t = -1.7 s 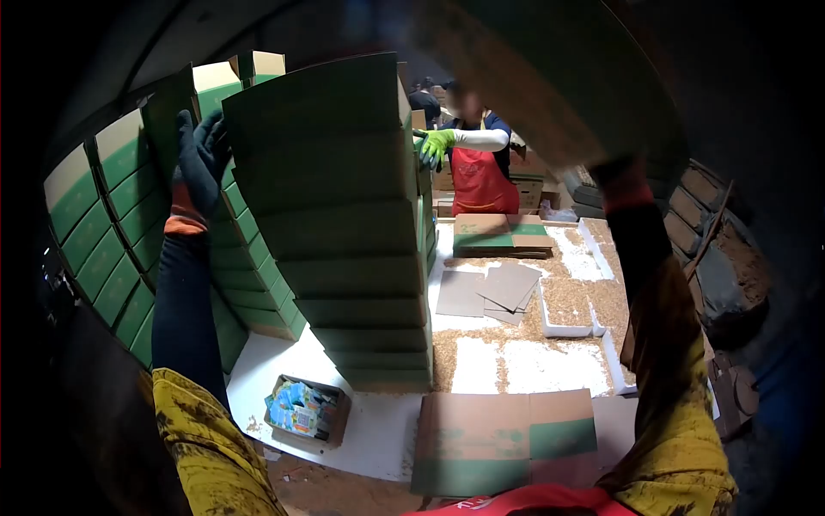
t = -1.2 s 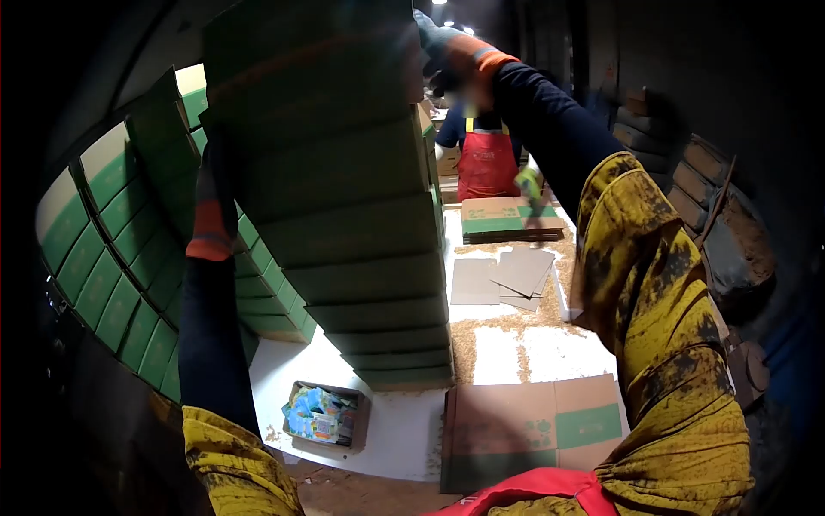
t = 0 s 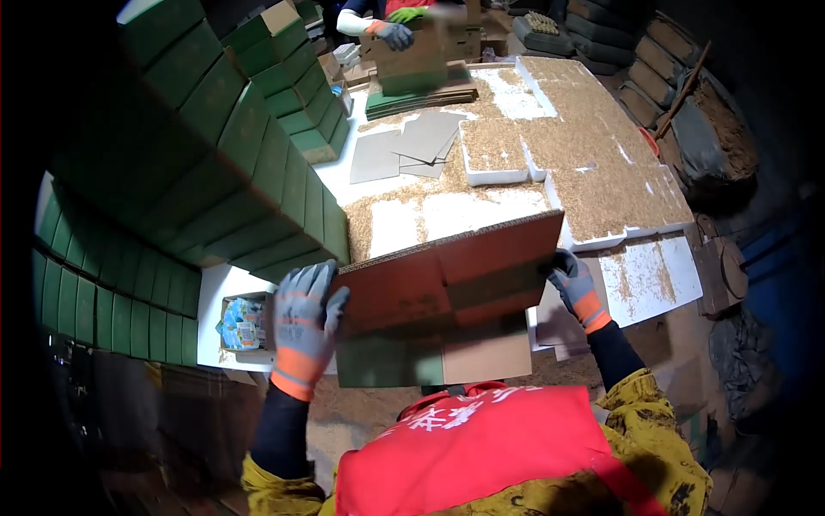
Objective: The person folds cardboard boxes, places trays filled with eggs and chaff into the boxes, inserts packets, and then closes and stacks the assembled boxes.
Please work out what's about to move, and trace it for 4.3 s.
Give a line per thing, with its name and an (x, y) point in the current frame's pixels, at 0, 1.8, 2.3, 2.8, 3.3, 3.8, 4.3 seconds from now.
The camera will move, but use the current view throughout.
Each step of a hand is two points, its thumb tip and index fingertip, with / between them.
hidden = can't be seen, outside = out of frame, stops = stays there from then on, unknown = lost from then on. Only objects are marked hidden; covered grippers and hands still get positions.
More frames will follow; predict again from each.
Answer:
green and brown cardboard box: (445, 277) (406, 337) (385, 337) (379, 326) (369, 329) (391, 317) (363, 339)
white foam tray with chaff: (596, 206) (596, 206) (596, 206) (596, 206) (593, 205) (558, 215) (367, 316)
left hand: (329, 292)/(317, 263) (326, 308)/(318, 294) (312, 312)/(310, 298) (309, 318)/(314, 313) (305, 315)/(309, 312) (323, 305)/(323, 292) (309, 301)/(319, 288)
right hand: (547, 268)/(551, 247) (511, 275)/(504, 257) (464, 377)/(457, 364) (599, 237)/(601, 235) (601, 220)/(606, 229) (615, 256)/(608, 242) (438, 311)/(449, 268)

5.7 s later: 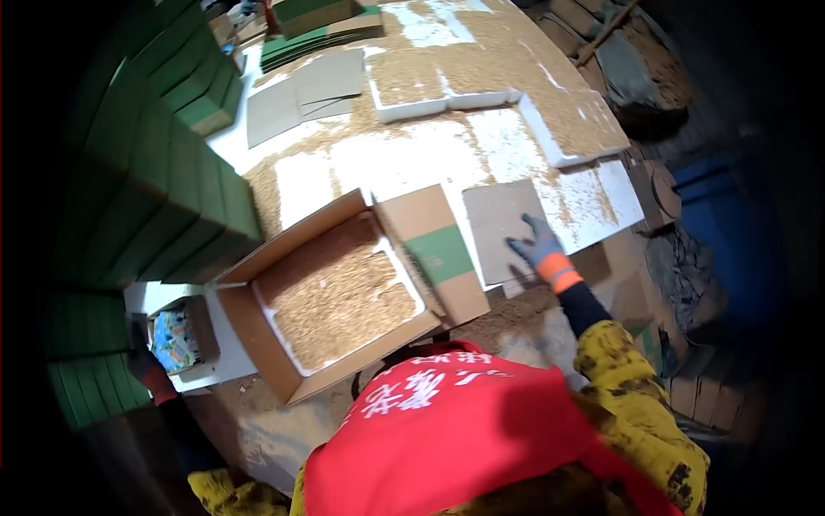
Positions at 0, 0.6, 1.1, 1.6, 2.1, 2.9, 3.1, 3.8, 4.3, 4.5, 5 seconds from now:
flat cardboard sheet: (507, 230) (518, 210) (319, 306) (316, 302) (343, 297) hidden hidden hidden hidden hidden hidden
small carton of colorful packets: (181, 335) (181, 335) (181, 335) (181, 335) (181, 335) (181, 335) (181, 335) (181, 335) (181, 335) (181, 335) (218, 342)
left hand: (140, 334)/(139, 326) (265, 332)/(216, 311) (237, 332)/(239, 312) (249, 344)/(238, 316) (301, 326)/(273, 299) unknown
right hand: (506, 241)/(524, 214) (499, 227)/(504, 209) (358, 325)/(347, 324) (447, 220)/(424, 205) (375, 266)/(384, 230) unknown

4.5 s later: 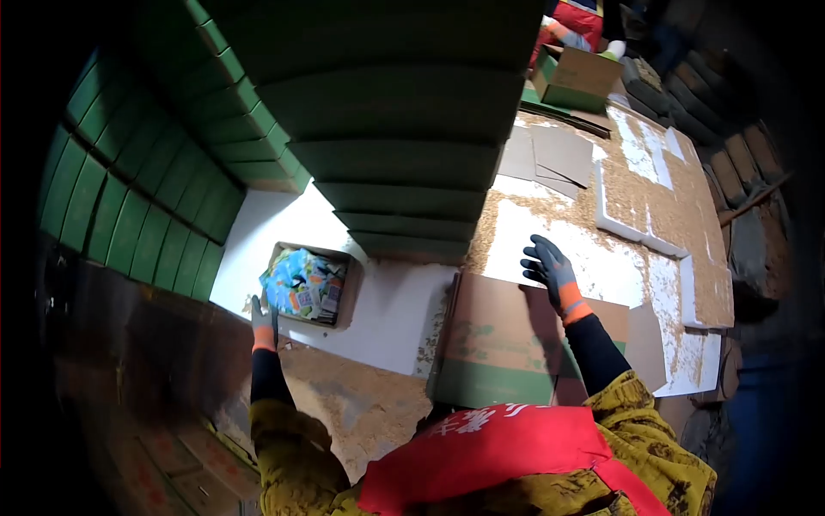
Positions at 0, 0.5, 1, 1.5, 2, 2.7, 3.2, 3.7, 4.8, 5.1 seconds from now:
stack of green boxes: (406, 129) (406, 129) (430, 94) (367, 103) (233, 119) (183, 121) (174, 131) (203, 158) stops
small carton of colorful packets: (308, 285) (365, 323) (360, 327) (360, 327) (360, 327) (360, 327) (360, 327) (372, 326) (385, 333) (385, 333)
left hand: (275, 308)/(259, 296) (350, 360)/(324, 354) (339, 222)/(297, 197) (306, 231)/(256, 218) (195, 221)/(182, 223) (181, 206)/(183, 192) (172, 211)/(180, 195) unknown
right hand: (541, 244)/(533, 238) (498, 182)/(490, 177) (489, 183)/(478, 175) (443, 172)/(438, 165) (300, 205)/(306, 204) (252, 208)/(277, 191) (254, 205)/(269, 187) (345, 336)/(340, 310) (571, 358)/(584, 339) (615, 346)/(625, 341)

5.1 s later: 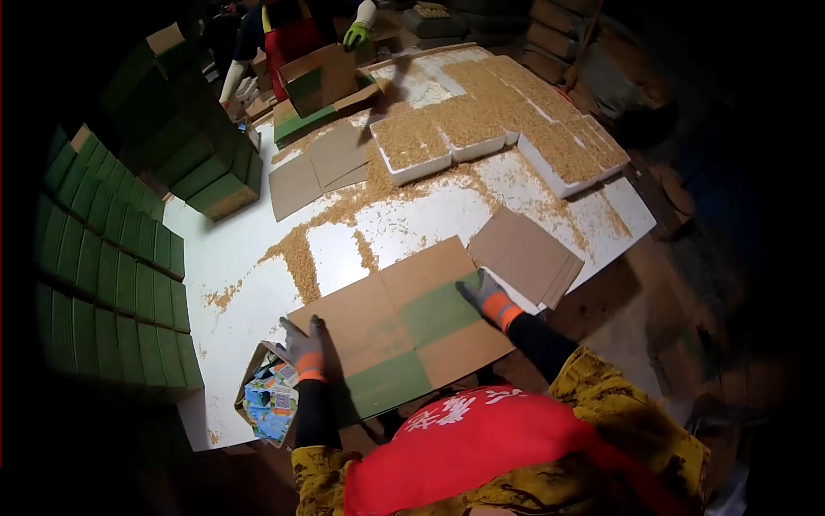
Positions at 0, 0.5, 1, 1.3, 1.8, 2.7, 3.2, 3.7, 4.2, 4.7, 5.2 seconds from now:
green and brown cardboard box: (397, 329) (424, 294) (413, 342) (446, 342) (403, 351) (404, 335) (416, 310) (388, 357) (349, 376) (367, 353) (395, 320)
white foam tray with chaff: (565, 159) (565, 159) (565, 159) (565, 159) (565, 159) (565, 159) (565, 159) (565, 159) (567, 160) (604, 241) (549, 197)
left hand: (316, 322)/(282, 321) (344, 358)/(338, 335) (293, 327)/(292, 328) (400, 380)/(381, 331) (297, 335)/(272, 342) (373, 357)/(307, 354) (324, 373)/(290, 355) (303, 355)/(300, 337) (291, 371)/(284, 366) (302, 362)/(298, 355) (320, 338)/(314, 320)
right hand: (460, 281)/(479, 266) (502, 229)/(505, 191) (481, 361)/(459, 341) (488, 380)/(469, 372) (527, 373)/(503, 363) (407, 295)/(379, 223) (469, 221)/(451, 245) (504, 339)/(482, 326) (583, 168)/(602, 172) (619, 263)/(631, 256) (612, 231)/(603, 212)

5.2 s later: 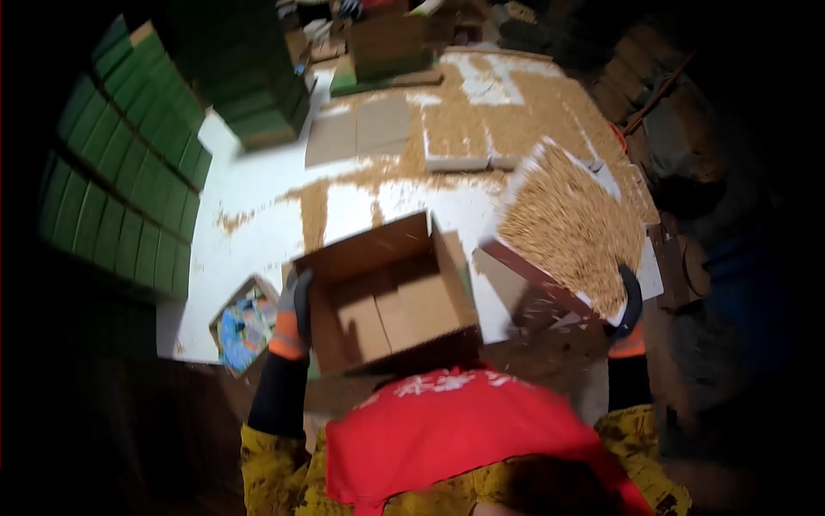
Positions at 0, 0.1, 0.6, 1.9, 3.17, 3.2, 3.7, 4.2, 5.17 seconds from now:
green and brown cardboard box: (384, 297) (387, 296) (344, 321) (371, 333) (386, 306) (386, 303) (401, 300) (239, 232) (239, 232)
white foam tray with chaff: (567, 232) (516, 229) (383, 300) (380, 329) hidden hidden hidden hidden hidden
flat cardboard sheet: (516, 294) hidden hidden (521, 271) (363, 317) (363, 317) hidden hidden hidden
green and brown cardboard box: (458, 277) (458, 277) (458, 277) (458, 277) (458, 277) (458, 277) (458, 277) (458, 277) (394, 265)
left hand: (308, 291)/(308, 272) (310, 289)/(306, 267) (290, 302)/(282, 278) (207, 323)/(208, 316) (307, 340)/(293, 314) (310, 340)/(298, 313) (323, 301)/(303, 287) (323, 301)/(283, 281) (293, 282)/(296, 270)
right hand: (614, 287)/(613, 265) (591, 274)/(583, 250) (400, 288)/(420, 233) (522, 269)/(547, 230) (415, 294)/(398, 275) (433, 268)/(416, 246) (426, 264)/(425, 245) (255, 220)/(274, 210) (489, 236)/(514, 201)

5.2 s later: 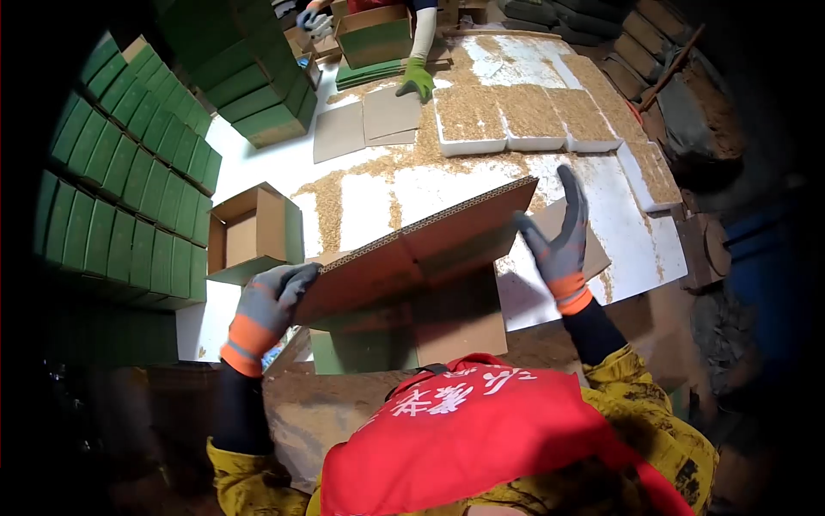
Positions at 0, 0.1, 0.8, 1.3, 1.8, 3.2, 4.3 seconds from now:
green and brown cardboard box: (412, 258) (419, 279) (380, 300) (389, 299) (374, 269) (394, 281) (394, 280)
white foam tray with chaff: (650, 174) (650, 174) (650, 174) (650, 174) (650, 174) (641, 271) (416, 274)
left hand: (308, 283)/(311, 270) (317, 293)/(319, 287) (369, 297)/(380, 296) (333, 306)/(290, 280) (292, 283)/(276, 265) (308, 281)/(317, 276) (272, 311)/(267, 301)
right hand: (509, 224)/(534, 185) (421, 279)/(425, 215) (446, 325)/(418, 291) (472, 284)/(458, 248) (469, 319)/(467, 293) (663, 305)/(654, 296) (441, 277)/(462, 260)

